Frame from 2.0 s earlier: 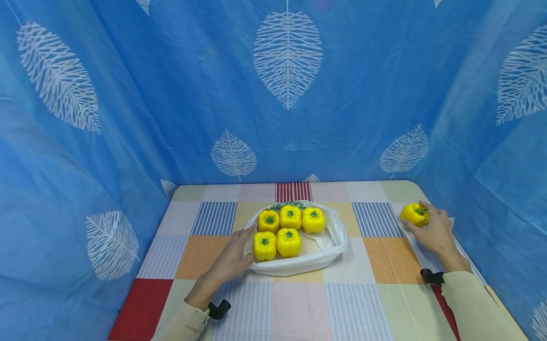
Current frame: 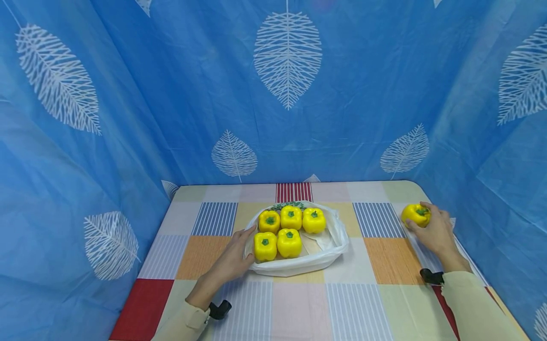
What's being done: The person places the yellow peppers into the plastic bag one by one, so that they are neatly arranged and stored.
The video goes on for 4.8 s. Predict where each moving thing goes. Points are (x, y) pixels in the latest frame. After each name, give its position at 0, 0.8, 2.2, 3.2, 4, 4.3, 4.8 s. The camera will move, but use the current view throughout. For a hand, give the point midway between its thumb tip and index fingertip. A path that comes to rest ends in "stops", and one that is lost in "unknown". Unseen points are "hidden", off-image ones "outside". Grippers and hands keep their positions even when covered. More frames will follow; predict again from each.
yellow bell pepper: (416, 215) (415, 216) (405, 207) (388, 207) (373, 210) (367, 212) (357, 215)
right hand: (423, 214) (422, 213) (408, 204) (389, 206) (373, 208) (367, 210) (357, 213)

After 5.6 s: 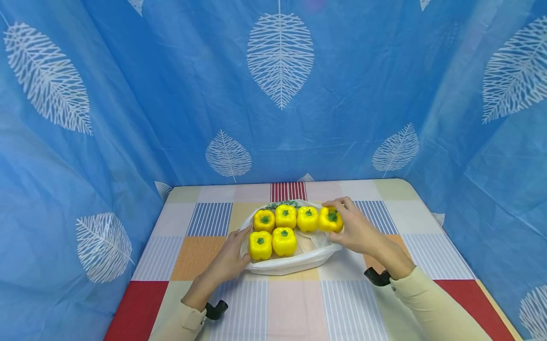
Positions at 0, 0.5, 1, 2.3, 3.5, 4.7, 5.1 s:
yellow bell pepper: (331, 220) (322, 226) (316, 231) (311, 237) stops
right hand: (329, 221) (321, 228) (315, 233) (311, 238) stops

